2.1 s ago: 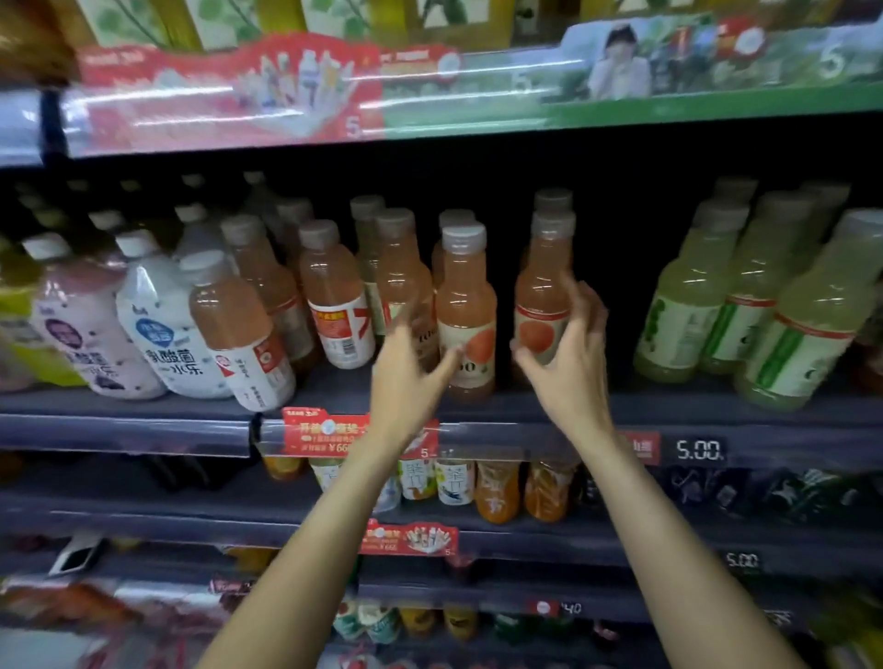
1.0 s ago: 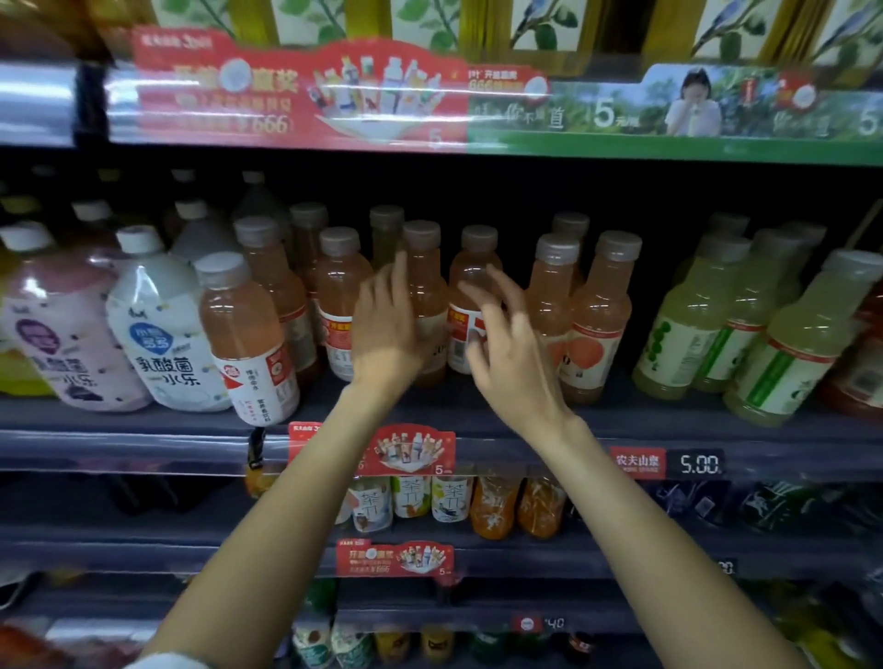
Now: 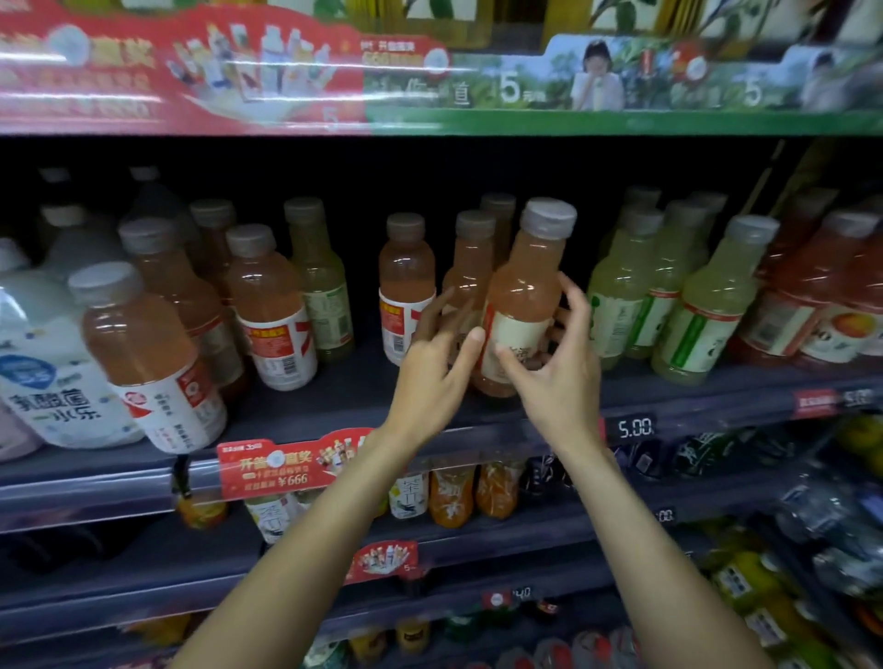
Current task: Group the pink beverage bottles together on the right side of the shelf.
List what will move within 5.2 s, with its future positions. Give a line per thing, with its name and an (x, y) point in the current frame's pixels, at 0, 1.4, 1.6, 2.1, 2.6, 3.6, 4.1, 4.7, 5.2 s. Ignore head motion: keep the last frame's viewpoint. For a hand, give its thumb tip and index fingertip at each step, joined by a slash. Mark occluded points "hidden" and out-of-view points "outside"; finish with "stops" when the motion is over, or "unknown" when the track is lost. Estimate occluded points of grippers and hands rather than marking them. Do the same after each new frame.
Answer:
pink C100 bottle: (521, 303) (492, 306) (492, 306) (492, 306) (492, 306) (492, 306) (492, 306) (481, 316) (471, 319)
pink C100 bottle: (186, 303) (186, 303) (186, 303) (186, 303) (201, 311) (318, 366) (585, 294) (549, 319) (538, 317)
pink bottle with red V label: (407, 290) (299, 338) (286, 340) (318, 319) stops
left hand: (477, 326)/(480, 297) (198, 361)/(153, 312) (168, 346)/(77, 297) (181, 346)/(56, 287) (178, 345)/(48, 278) (234, 372)/(155, 321) (587, 349)/(537, 284) (497, 347)/(448, 288) (486, 348)/(434, 293)
right hand: (493, 340)/(562, 273) (274, 338)/(311, 268) (261, 335)/(295, 267) (207, 304)/(144, 236) (191, 305)/(184, 242) (327, 330)/(360, 259) (551, 328)/(591, 265) (524, 332)/(563, 278) (523, 331)/(571, 279)

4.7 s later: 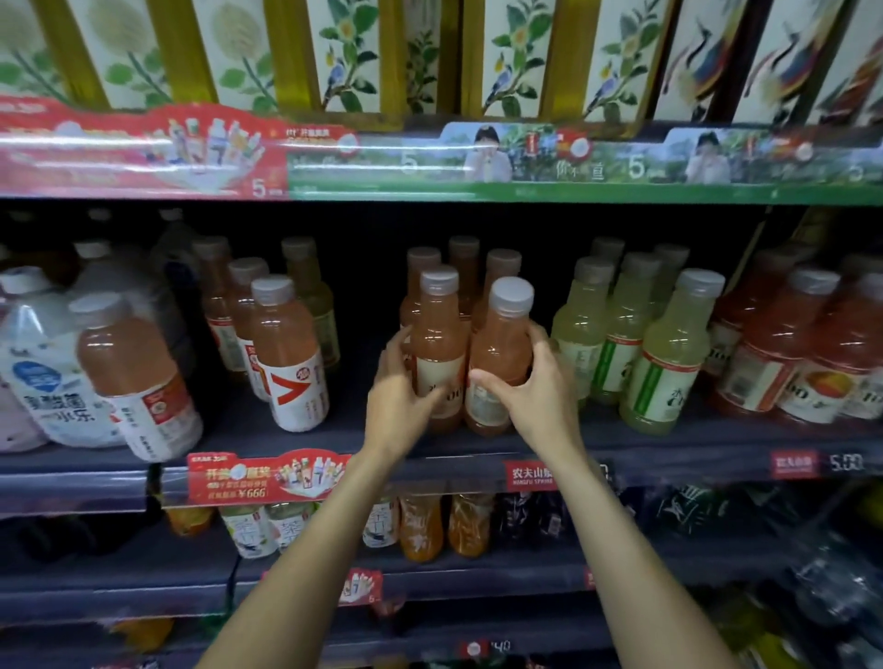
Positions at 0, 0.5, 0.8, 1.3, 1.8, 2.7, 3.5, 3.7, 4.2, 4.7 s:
pink C100 bottle: (221, 303) (221, 303) (221, 303) (221, 303) (221, 303) (221, 303) (221, 303) (221, 303) (221, 270) (284, 352)
pink bottle with red V label: (137, 379) (137, 379) (137, 379) (140, 369) (147, 376) (177, 368) (159, 371) stops
pink bottle with red V label: (252, 328) (252, 328) (252, 328) (252, 328) (252, 328) (253, 327) (212, 364) (207, 367) (214, 365) (219, 364)
pink bottle with red V label: (290, 355) (290, 355) (290, 355) (281, 355) (201, 357) (159, 294) stops
left hand: (452, 382)/(410, 324) (440, 382)/(396, 328) (320, 374)/(310, 345) (154, 372)/(77, 326) (163, 374)/(66, 307) (182, 360)/(95, 297) (209, 330)/(190, 291) (193, 332)/(172, 302) (195, 330)/(171, 301) (202, 333)/(182, 290)
right hand: (468, 370)/(514, 320) (469, 368)/(521, 322) (405, 377)/(403, 347) (278, 379)/(306, 317) (204, 382)/(238, 334) (228, 323)/(283, 277) (274, 299)/(251, 267) (234, 288)/(200, 233) (219, 284)/(209, 239) (284, 322)/(304, 296)

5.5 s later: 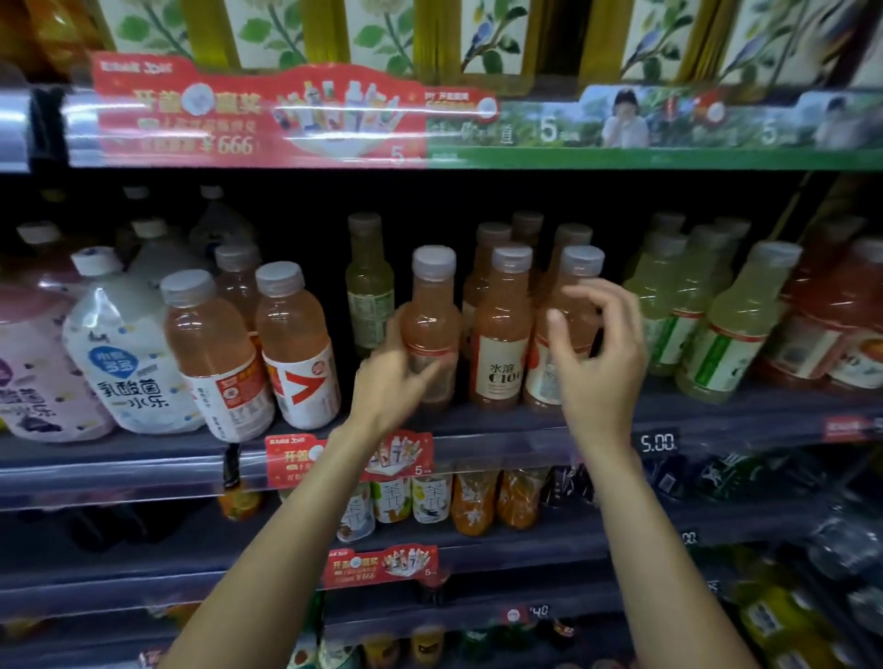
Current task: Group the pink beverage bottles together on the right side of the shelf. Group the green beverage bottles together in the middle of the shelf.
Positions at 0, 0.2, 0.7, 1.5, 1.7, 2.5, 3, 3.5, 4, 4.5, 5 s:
pink C100 bottle: (502, 328) (502, 328) (516, 328) stops
pink C100 bottle: (563, 331) (565, 333) (574, 332) stops
pink C100 bottle: (430, 331) (442, 321) (467, 309) stops
pink bottle with red V label: (217, 359) (217, 359) (217, 359) (217, 359) (217, 359) (217, 359) (217, 359) (217, 359) (217, 359) (224, 355) (252, 349)
pink bottle with red V label: (297, 348) (297, 348) (297, 348) (297, 348) (297, 348) (297, 348) (297, 348) (297, 348) (297, 348) (298, 347) (360, 341)
green C100 bottle: (370, 287) (370, 287) (370, 287) (370, 283) (386, 286) (508, 315) (709, 313) (676, 315) (669, 337) stops
left hand: (456, 352)/(408, 297) (465, 342)/(416, 291) (507, 327)/(438, 278) (400, 330)/(367, 282) (405, 333)/(378, 278) (527, 381)/(469, 282) (734, 355)/(681, 290) (689, 357)/(651, 294) (493, 387)/(489, 365) (255, 382)/(170, 342) (267, 381)/(187, 331)
right hand: (555, 310)/(567, 289) (540, 347)/(606, 295) (535, 341)/(610, 292) (557, 365)/(600, 323) (558, 366)/(600, 324) (592, 392)/(635, 334) (711, 341)/(749, 297) (704, 353)/(715, 323) (597, 409)/(580, 391) (280, 377)/(331, 290) (333, 368)/(379, 293)

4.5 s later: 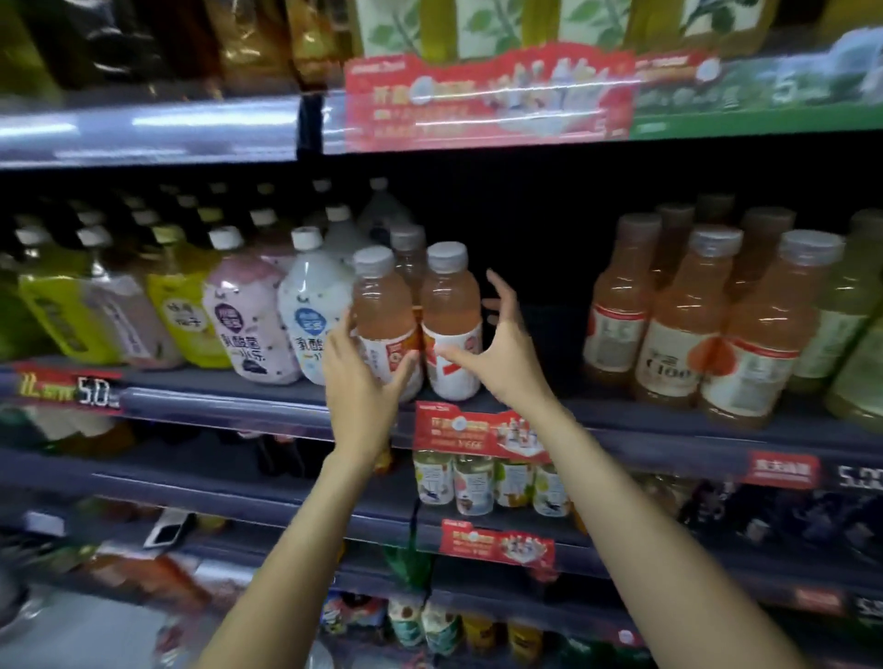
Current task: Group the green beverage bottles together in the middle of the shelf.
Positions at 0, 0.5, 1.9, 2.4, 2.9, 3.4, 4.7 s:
pink bottle with red V label: (385, 326) (406, 322) stops
pink bottle with red V label: (451, 323) (507, 322) (513, 319) (513, 319) (513, 319) (513, 319) (479, 329)
pink bottle with red V label: (410, 269) (410, 269) (423, 268) (426, 272) (437, 287) (432, 286) (427, 272)
left hand: (413, 350)/(351, 308) (422, 351)/(363, 300) (423, 351)/(369, 280) (421, 352)/(373, 282) (422, 352)/(371, 283) (421, 350)/(369, 280) (421, 362)/(364, 286)
right hand: (437, 348)/(486, 271) (482, 345)/(531, 276) (425, 251)/(407, 217) (421, 245)/(427, 224) (452, 266)/(465, 257) (461, 302)/(442, 297) (462, 375)/(514, 295)

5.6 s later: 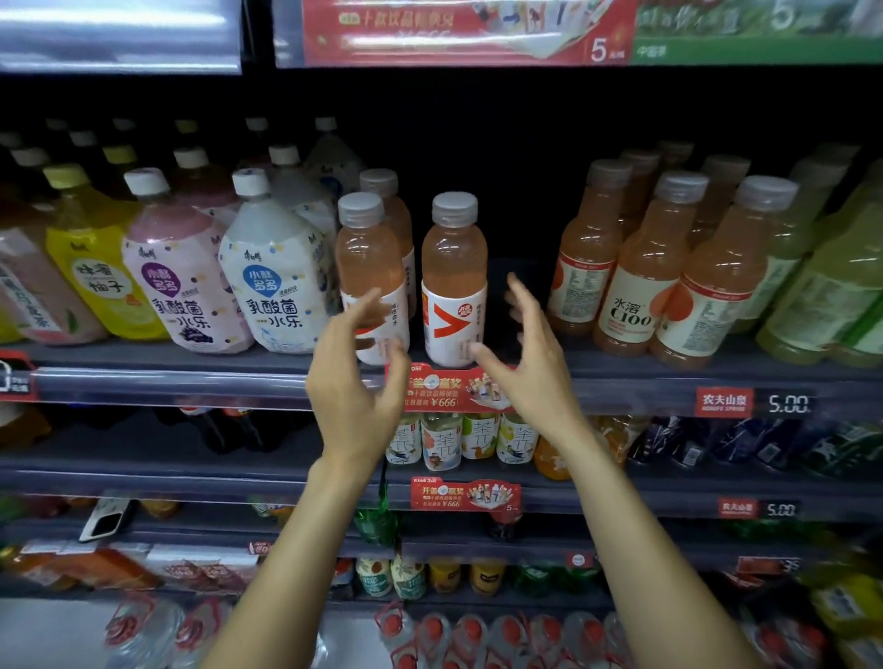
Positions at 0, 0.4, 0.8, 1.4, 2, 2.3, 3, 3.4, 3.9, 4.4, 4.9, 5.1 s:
pink C100 bottle: (648, 268) (648, 268) (648, 268) (648, 268) (648, 268) (648, 268) (588, 263) (552, 239) (538, 237) stops
pink C100 bottle: (588, 251) (588, 251) (585, 261) (560, 275) (541, 274) stops
left hand: (394, 331)/(375, 289) (601, 283)/(547, 224) (602, 296)/(548, 247) (590, 300)/(526, 254) (564, 308)/(512, 244) stops
right hand: (470, 343)/(510, 272) (668, 341)/(677, 294) (650, 352)/(647, 309) (560, 343)/(580, 280) (657, 294)/(674, 265) (646, 263)/(704, 214) (585, 288)/(617, 212) (557, 275)/(570, 210) (554, 274)/(559, 212) (555, 219)/(552, 195) (541, 216)/(536, 196) (556, 214)/(547, 201)

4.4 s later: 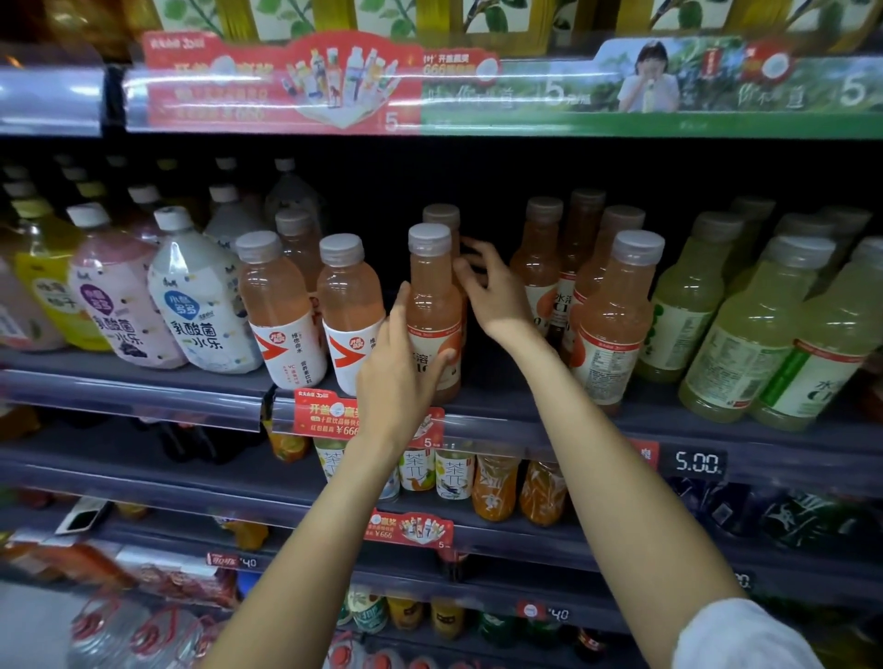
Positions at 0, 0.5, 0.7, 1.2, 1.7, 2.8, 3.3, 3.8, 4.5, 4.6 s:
pink C100 bottle: (537, 269) (537, 269) (537, 269) (535, 270) (509, 320) (526, 321) (568, 330) (580, 332) (570, 328) (571, 330)
pink C100 bottle: (613, 324) (613, 324) (613, 324) (613, 324) (613, 324) (604, 323) (613, 329) (609, 320) (534, 271) (530, 272)
left hand: (451, 345)/(400, 281) (451, 346)/(398, 281) (451, 347)/(397, 282) (450, 346)/(396, 281) (451, 347)/(397, 282) (532, 341)/(498, 264) (544, 332)/(491, 265) (553, 329)/(495, 265) (542, 331)/(492, 267) (542, 331)/(492, 265)
right hand: (459, 260)/(464, 237) (446, 258)/(451, 238) (459, 257)/(459, 243) (519, 281)/(523, 248) (505, 322)/(511, 275) (605, 306)/(639, 257) (590, 293)/(615, 259) (589, 299)/(615, 269) (523, 246)/(528, 231) (519, 250)/(520, 233)

